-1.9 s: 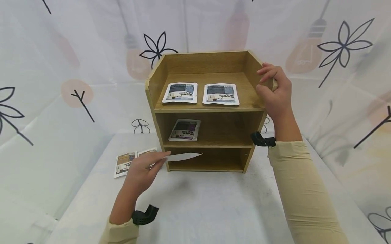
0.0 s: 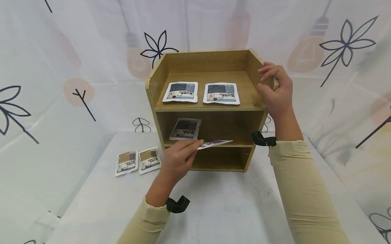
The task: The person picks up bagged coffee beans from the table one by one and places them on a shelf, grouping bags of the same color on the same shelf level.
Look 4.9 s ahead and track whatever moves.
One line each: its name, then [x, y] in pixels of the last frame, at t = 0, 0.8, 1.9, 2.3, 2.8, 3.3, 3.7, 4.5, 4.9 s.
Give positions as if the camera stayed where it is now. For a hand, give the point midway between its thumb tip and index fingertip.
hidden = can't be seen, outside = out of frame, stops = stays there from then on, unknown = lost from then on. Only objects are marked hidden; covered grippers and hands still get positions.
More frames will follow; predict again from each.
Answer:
purple-labeled coffee bag: [212, 144] [218, 143] [222, 136] [222, 134] stops
left hand: [206, 145] [220, 151] [228, 147] [229, 144] [230, 141] [230, 141] [227, 143] [215, 145] [209, 147]

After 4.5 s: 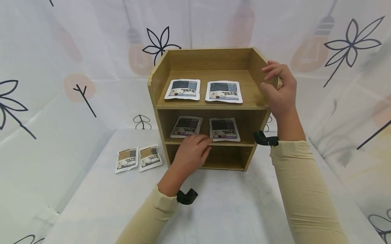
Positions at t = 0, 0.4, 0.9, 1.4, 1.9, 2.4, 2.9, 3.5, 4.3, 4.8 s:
left hand: [217, 144] [210, 146] [202, 148] [194, 151] [185, 152] [177, 153] [168, 153] [162, 154] [161, 158] [162, 161]

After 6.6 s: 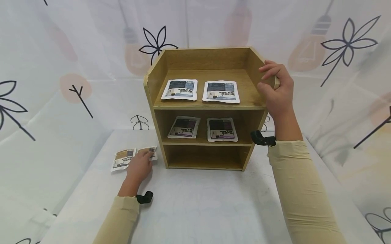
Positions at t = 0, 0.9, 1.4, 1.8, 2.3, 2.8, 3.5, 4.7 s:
brown-labeled coffee bag: [147, 153] [148, 153] [148, 154] [148, 156] [145, 159] [147, 163] [156, 166] [179, 162]
left hand: [157, 158] [153, 153] [151, 153] [150, 153] [149, 157] [151, 161] [161, 163] [183, 158]

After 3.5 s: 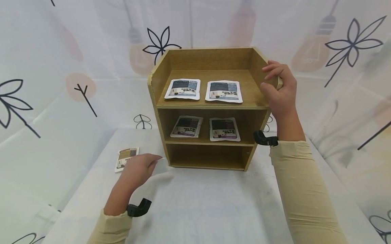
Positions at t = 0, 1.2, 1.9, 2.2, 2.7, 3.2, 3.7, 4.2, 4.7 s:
brown-labeled coffee bag: [159, 165] [182, 161] [185, 156] [188, 156] [189, 159] [188, 158] [188, 156] stops
left hand: [164, 162] [185, 157] [188, 154] [191, 154] [195, 163] [194, 168] [195, 164] stops

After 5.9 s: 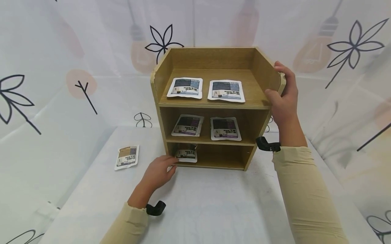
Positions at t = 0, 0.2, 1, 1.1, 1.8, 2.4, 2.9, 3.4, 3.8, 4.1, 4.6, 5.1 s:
brown-labeled coffee bag: [127, 157] [127, 157] [127, 157] [127, 157] [127, 157] [127, 157] [128, 156] [127, 154] [128, 151] [130, 152] [134, 155] [143, 161]
left hand: [183, 165] [179, 164] [167, 163] [166, 162] [151, 161] [141, 161] [138, 160] [135, 159] [131, 155] [130, 154] [133, 155] [142, 159]

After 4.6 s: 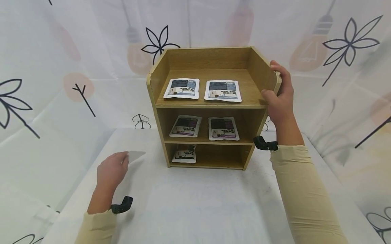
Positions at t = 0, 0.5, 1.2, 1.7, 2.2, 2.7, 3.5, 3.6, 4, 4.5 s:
brown-labeled coffee bag: [132, 157] [141, 162] [160, 168] [177, 169] [194, 167] [206, 164] [213, 157] [213, 157] [214, 159] [216, 160]
left hand: [131, 157] [141, 161] [161, 165] [178, 167] [195, 165] [206, 162] [216, 157] [217, 158] [224, 165] [227, 171]

